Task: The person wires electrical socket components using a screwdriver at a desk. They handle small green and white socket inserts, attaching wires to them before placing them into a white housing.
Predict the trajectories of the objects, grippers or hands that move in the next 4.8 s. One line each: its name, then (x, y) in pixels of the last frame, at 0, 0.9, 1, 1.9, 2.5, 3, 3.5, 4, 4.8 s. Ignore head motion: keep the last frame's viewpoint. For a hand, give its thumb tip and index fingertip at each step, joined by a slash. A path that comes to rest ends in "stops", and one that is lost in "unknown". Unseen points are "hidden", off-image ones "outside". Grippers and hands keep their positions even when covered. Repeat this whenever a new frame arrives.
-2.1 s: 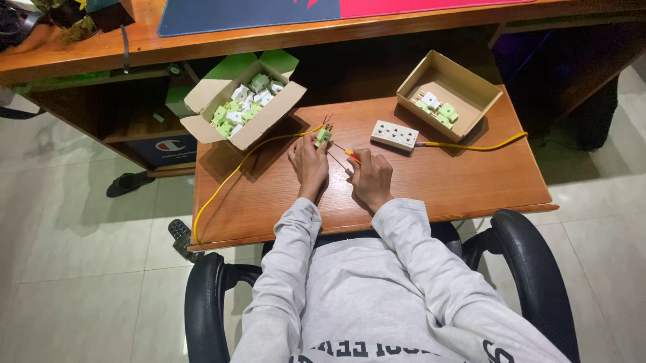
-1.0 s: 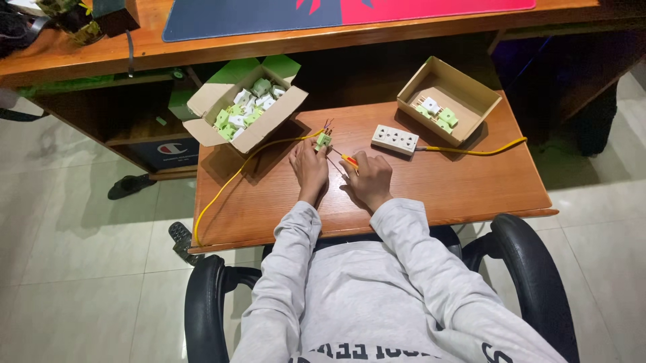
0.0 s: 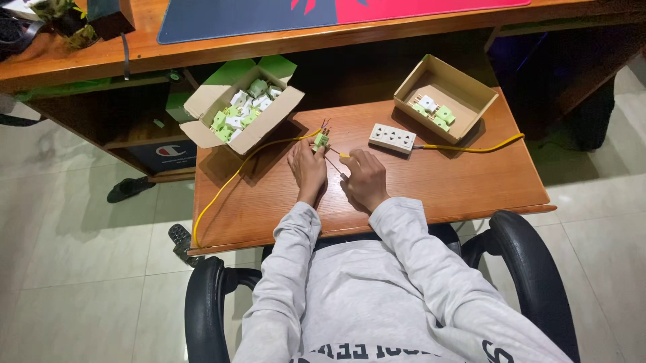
right hand: (341, 175)/(342, 160) (344, 156)/(359, 155) stops

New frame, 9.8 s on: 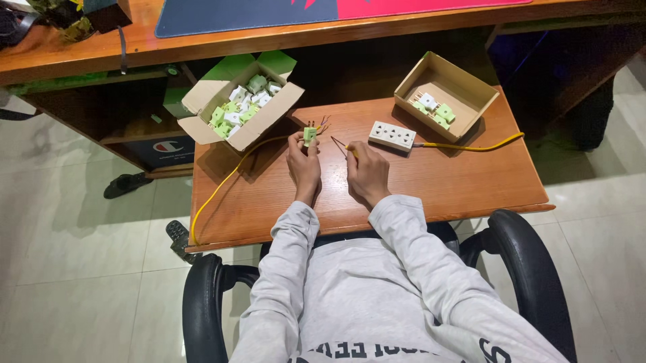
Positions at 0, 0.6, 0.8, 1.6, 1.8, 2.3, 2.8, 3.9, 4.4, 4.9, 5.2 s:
yellow and red screwdriver: (347, 147) (338, 144) (335, 150) (338, 140) (335, 139) (337, 139) (336, 137) (339, 139) (339, 140) (339, 145) (346, 157)
light green two-pin plug: (310, 134) (331, 136) (335, 140) (449, 74) (437, 85) (431, 86) hidden (436, 88) stops
light green two-pin plug: hidden hidden hidden hidden hidden hidden hidden hidden hidden (295, 131) (313, 147)
left hand: (313, 143)/(306, 136) (328, 142)/(329, 139) (331, 147)/(329, 138) (345, 153)/(343, 143) (345, 155)/(342, 143) (345, 154)/(343, 143) (343, 153)/(342, 142) (250, 114)/(246, 106) (253, 114)/(248, 109) (297, 139)/(295, 128) (316, 151)/(312, 146)
right hand: (349, 152)/(348, 149) (334, 156)/(337, 154) (337, 151)/(340, 147) (453, 76)/(455, 74) (441, 88)/(443, 83) (439, 87)/(441, 89) (429, 85)/(428, 76) (339, 173)/(337, 156) (341, 171)/(339, 156) (345, 167)/(346, 157) (350, 164)/(357, 153)

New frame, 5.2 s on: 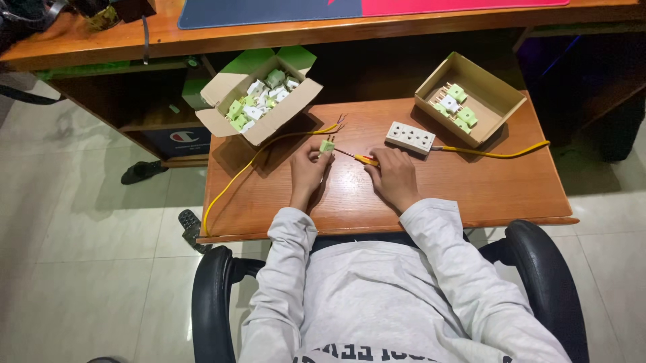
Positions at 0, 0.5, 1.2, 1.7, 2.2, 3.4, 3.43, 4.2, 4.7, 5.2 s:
left hand: (329, 151)/(325, 146) (333, 150)/(326, 142) (336, 152)/(329, 144) (337, 154)/(330, 148) (340, 155)/(332, 150) (323, 150)/(327, 136) (324, 151)/(328, 137) (330, 146)/(337, 157) (332, 149)/(333, 144) (335, 155)/(334, 144)
right hand: (363, 166)/(371, 155) (378, 156)/(378, 155) (376, 158)/(375, 154) (376, 158)/(376, 157) (362, 170)/(361, 163) (374, 157)/(373, 157) (374, 157)/(372, 157) (369, 163)/(365, 159) stops

